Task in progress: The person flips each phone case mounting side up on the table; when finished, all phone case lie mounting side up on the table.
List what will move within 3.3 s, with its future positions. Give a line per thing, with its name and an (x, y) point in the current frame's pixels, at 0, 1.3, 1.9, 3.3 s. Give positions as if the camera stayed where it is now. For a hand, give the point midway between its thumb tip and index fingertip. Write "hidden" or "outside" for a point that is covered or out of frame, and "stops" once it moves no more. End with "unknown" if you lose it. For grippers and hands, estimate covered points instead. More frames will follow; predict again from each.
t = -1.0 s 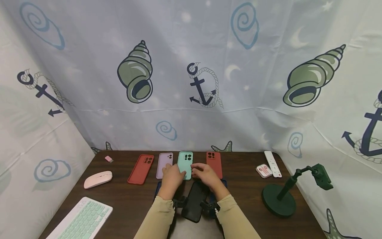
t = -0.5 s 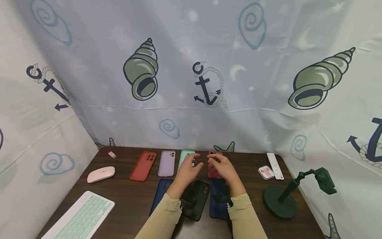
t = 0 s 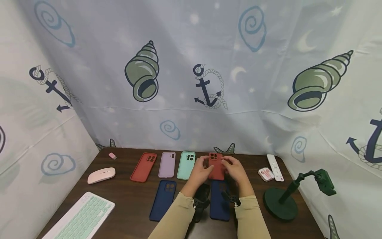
left hand: (206, 161) (207, 166) (211, 167) (203, 163)
right hand: (217, 158) (218, 163) (216, 164) (213, 165)

